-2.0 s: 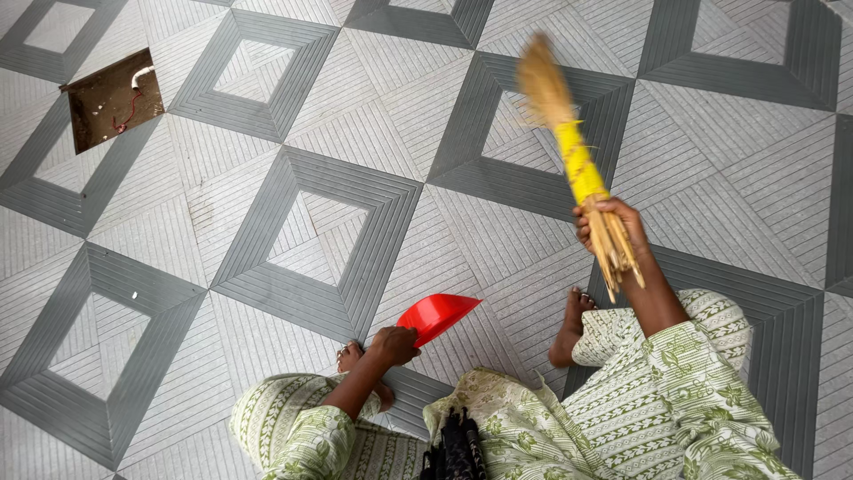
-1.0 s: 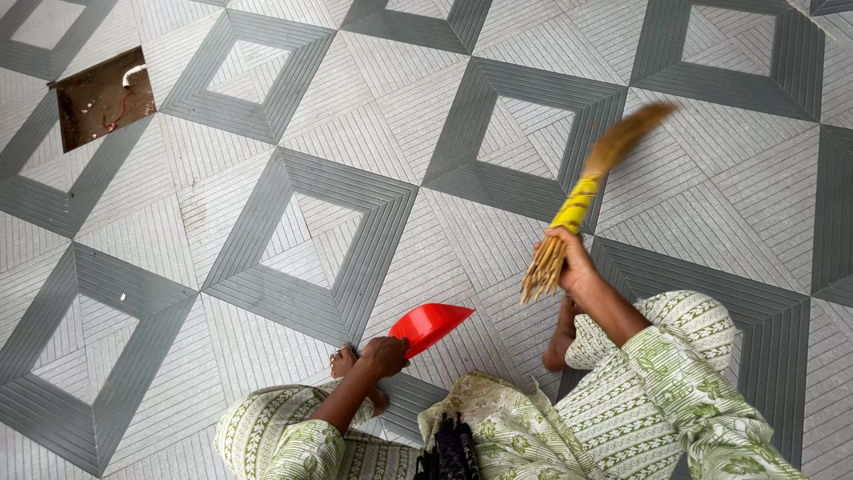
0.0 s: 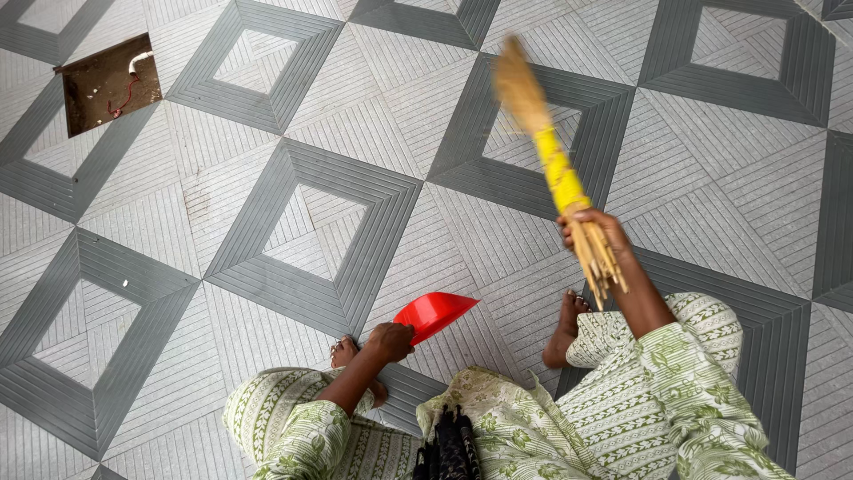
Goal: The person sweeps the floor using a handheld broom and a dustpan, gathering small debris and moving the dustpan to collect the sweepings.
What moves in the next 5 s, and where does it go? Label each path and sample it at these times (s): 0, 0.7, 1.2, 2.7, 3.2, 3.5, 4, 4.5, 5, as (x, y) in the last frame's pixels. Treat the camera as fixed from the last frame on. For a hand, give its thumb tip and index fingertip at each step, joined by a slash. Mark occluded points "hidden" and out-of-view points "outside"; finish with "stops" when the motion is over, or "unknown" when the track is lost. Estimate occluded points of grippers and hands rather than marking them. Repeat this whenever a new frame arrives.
grass broom with yellow wrap: (558, 169) (694, 260) (550, 194) (651, 242) (527, 233) (465, 253) (585, 187) (688, 281) (597, 219)
red plastic dustpan: (432, 315) (432, 319) (432, 320) (414, 327) (414, 334) (413, 332) (410, 326) (413, 326) (418, 320)
left hand: (413, 351)/(406, 338) (411, 355)/(406, 341) (413, 356)/(407, 342) (397, 365)/(389, 353) (395, 371)/(386, 359) (396, 367)/(389, 356) (393, 362)/(386, 350) (394, 360)/(388, 348) (399, 351)/(391, 341)
right hand: (574, 217)/(565, 211) (636, 225)/(632, 227) (538, 237)/(535, 240) (586, 248)/(585, 250) (522, 298)/(526, 280) (501, 314)/(493, 289) (591, 235)/(580, 234) (618, 248)/(612, 250) (552, 249)/(555, 249)

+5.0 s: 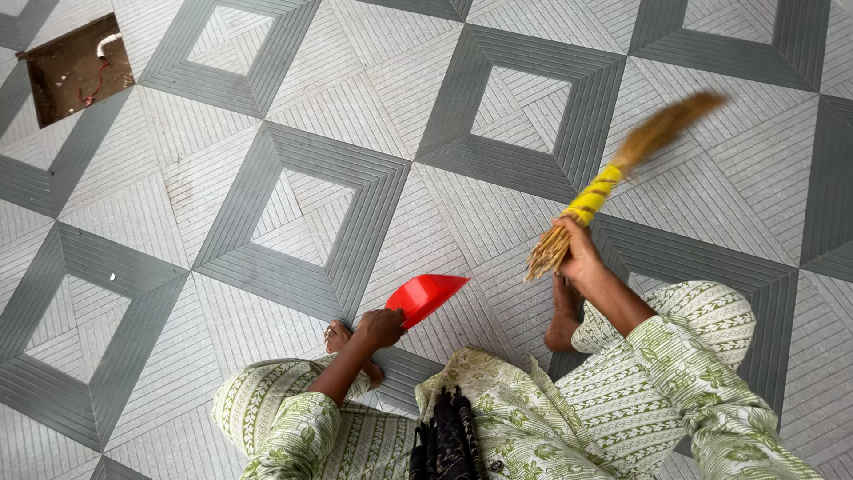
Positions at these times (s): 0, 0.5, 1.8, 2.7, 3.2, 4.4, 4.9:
grass broom with yellow wrap: (601, 187) (465, 207) (426, 215) (463, 207) (533, 303) (405, 220) (518, 281)
red plastic dustpan: (422, 299) (387, 247) (479, 223) (621, 97) (751, 98) (786, 92) (592, 219)
left hand: (405, 331)/(396, 321) (402, 275)/(398, 273) (423, 263)/(450, 269) (443, 308)/(437, 262) (472, 364)/(476, 325) (420, 290)/(396, 261) (478, 350)/(469, 314)
right hand: (556, 221)/(559, 220) (469, 273)/(474, 247) (439, 290)/(433, 292) (578, 169)/(570, 181) (673, 161)/(699, 137) (726, 195)/(759, 153) (664, 254)/(633, 225)

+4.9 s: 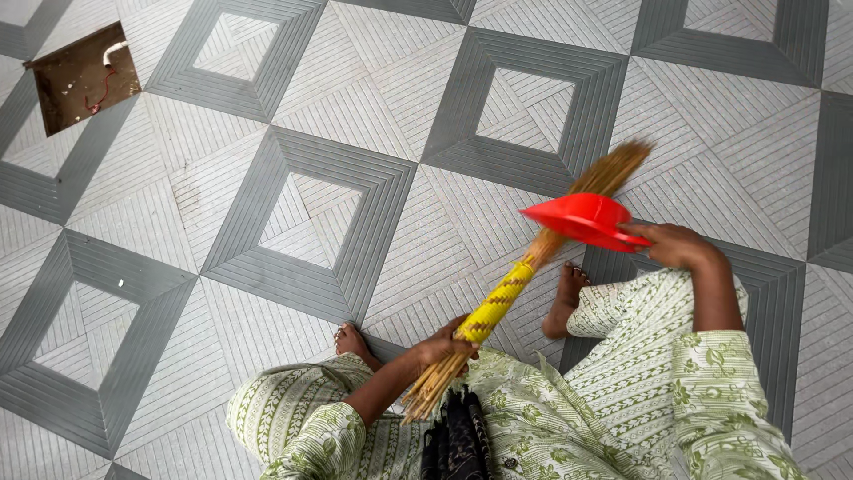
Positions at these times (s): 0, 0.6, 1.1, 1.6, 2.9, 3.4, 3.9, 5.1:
grass broom with yellow wrap: (513, 283) (420, 226) (388, 217) (541, 296) (447, 237) (549, 296) (404, 210) (540, 262)
red plastic dustpan: (584, 220) (573, 210) (591, 203) (635, 166) (702, 103) (683, 107) (659, 117) (692, 124)
left hand: (475, 351)/(466, 317) (422, 284)/(413, 274) (411, 287)/(390, 263) (496, 375)/(493, 335) (439, 331)/(416, 284) (490, 357)/(494, 320) (422, 271)/(404, 259) (496, 326)/(488, 292)
right hand: (655, 251)/(624, 225) (636, 243)/(609, 218) (654, 241)/(625, 213) (665, 220)/(657, 184) (691, 191)/(711, 148) (680, 192)/(699, 153) (671, 198)/(680, 159) (698, 209)/(711, 170)

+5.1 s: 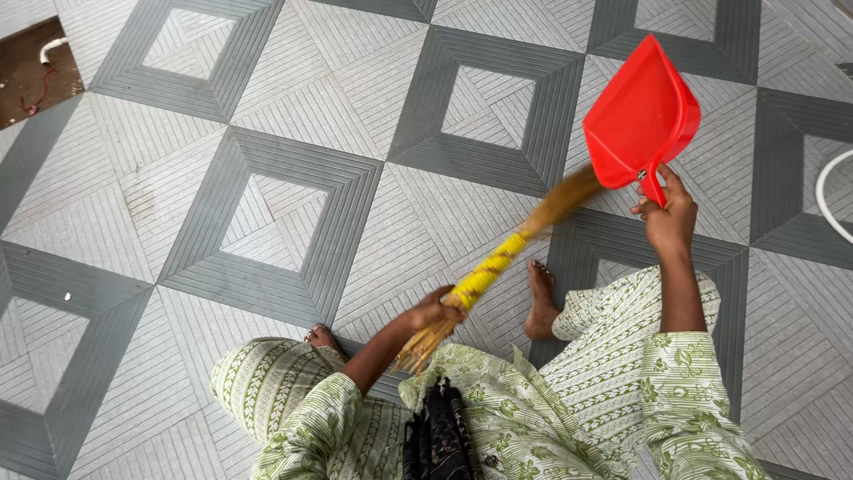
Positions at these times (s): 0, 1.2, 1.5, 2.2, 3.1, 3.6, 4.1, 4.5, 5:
grass broom with yellow wrap: (504, 255) (447, 204) (526, 271) (367, 188) (538, 291) (451, 206) (306, 198) (436, 196) (531, 268)
red plastic dustpan: (641, 120) (633, 138) (650, 113) (613, 131) (651, 101) (628, 105) (642, 116) (676, 98) (653, 115)
left hand: (463, 320)/(455, 287) (419, 320)/(415, 278) (473, 353)/(470, 318) (394, 262)/(375, 241) (477, 355)/(480, 315) (428, 277)/(409, 261) (357, 254)/(332, 237) (420, 305)/(402, 262) (466, 336)/(469, 302)
right hand: (648, 201)/(659, 164) (652, 202)/(659, 169) (658, 189)/(668, 154) (632, 198)/(637, 165) (651, 186)/(668, 154) (639, 185)/(649, 153) (647, 193)/(657, 164) (669, 175)/(684, 150) (652, 186)/(664, 163)

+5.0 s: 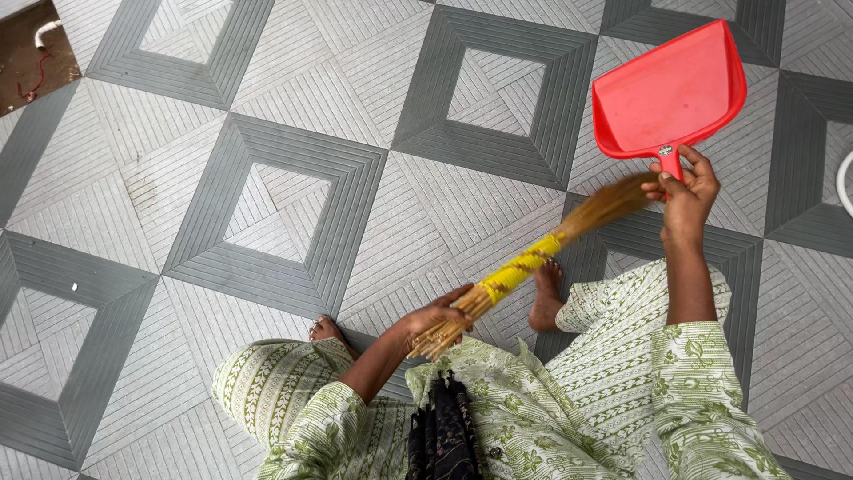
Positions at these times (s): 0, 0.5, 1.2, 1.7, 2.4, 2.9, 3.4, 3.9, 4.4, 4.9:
grass broom with yellow wrap: (536, 255) (429, 177) (341, 198) (359, 207) (359, 211) (362, 184) (364, 179) (522, 96) (674, 186) (592, 158)
red plastic dustpan: (669, 96) (631, 126) (451, 270) (420, 257) (417, 260) (396, 272) (426, 279) (412, 247) (423, 257) (398, 276)
left hand: (467, 322)/(472, 288) (407, 248)/(400, 226) (394, 240)/(408, 244) (425, 259)/(431, 265) (410, 255)/(433, 262) (400, 233)/(425, 246) (418, 256)/(421, 270) (402, 283)/(388, 259) (401, 290)/(394, 259) (382, 311)/(401, 268)
right hand: (665, 171)/(678, 147) (642, 179)/(649, 157) (480, 256)/(478, 261) (438, 253)/(436, 274) (428, 280)/(428, 274) (422, 254)/(427, 246) (428, 244)/(429, 237) (531, 187)/(524, 174) (592, 183)/(594, 185) (536, 204)/(541, 204)

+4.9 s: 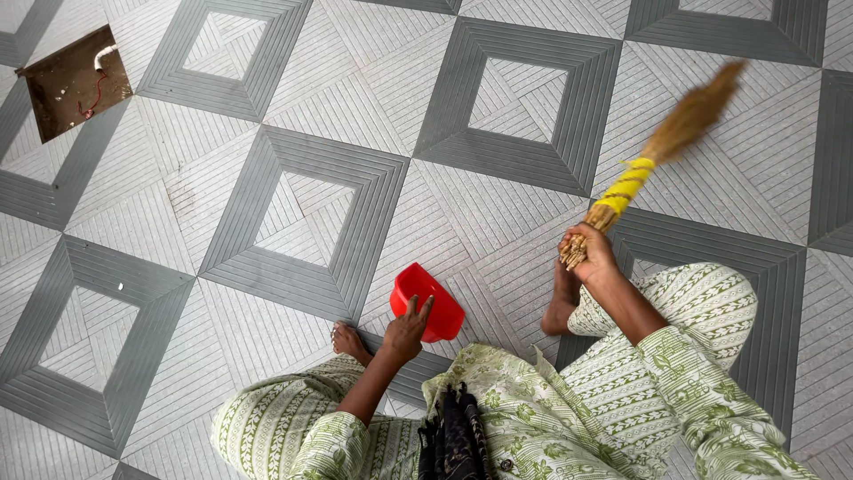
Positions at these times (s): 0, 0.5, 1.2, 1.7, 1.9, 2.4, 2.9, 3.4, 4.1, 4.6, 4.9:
grass broom with yellow wrap: (632, 179) (520, 170) (515, 130) (767, 207) (757, 194) (580, 138) (445, 180) (557, 90) (714, 181) (593, 142) (500, 148)
red plastic dustpan: (426, 303) (398, 323) (406, 251) (389, 230) (403, 250) (393, 317) (402, 306) (397, 301) (391, 295) (398, 291) (398, 290)
left hand: (411, 339)/(430, 295) (413, 334)/(415, 309) (358, 301)/(358, 283) (366, 280)/(365, 281) (383, 302)/(381, 299) (371, 332)/(363, 327) (376, 330)/(371, 321) (378, 325)/(370, 317) (372, 312)/(363, 310) (379, 307)/(369, 304) (380, 305)/(370, 303)
right hand: (571, 227)/(576, 227) (525, 249)/(525, 249) (574, 226)/(548, 214) (707, 171)/(708, 179) (692, 158)/(694, 166) (566, 191)/(564, 191) (504, 250)/(494, 240) (589, 180)/(577, 171) (652, 178)/(657, 180) (559, 190)/(562, 190) (497, 223)/(500, 220)

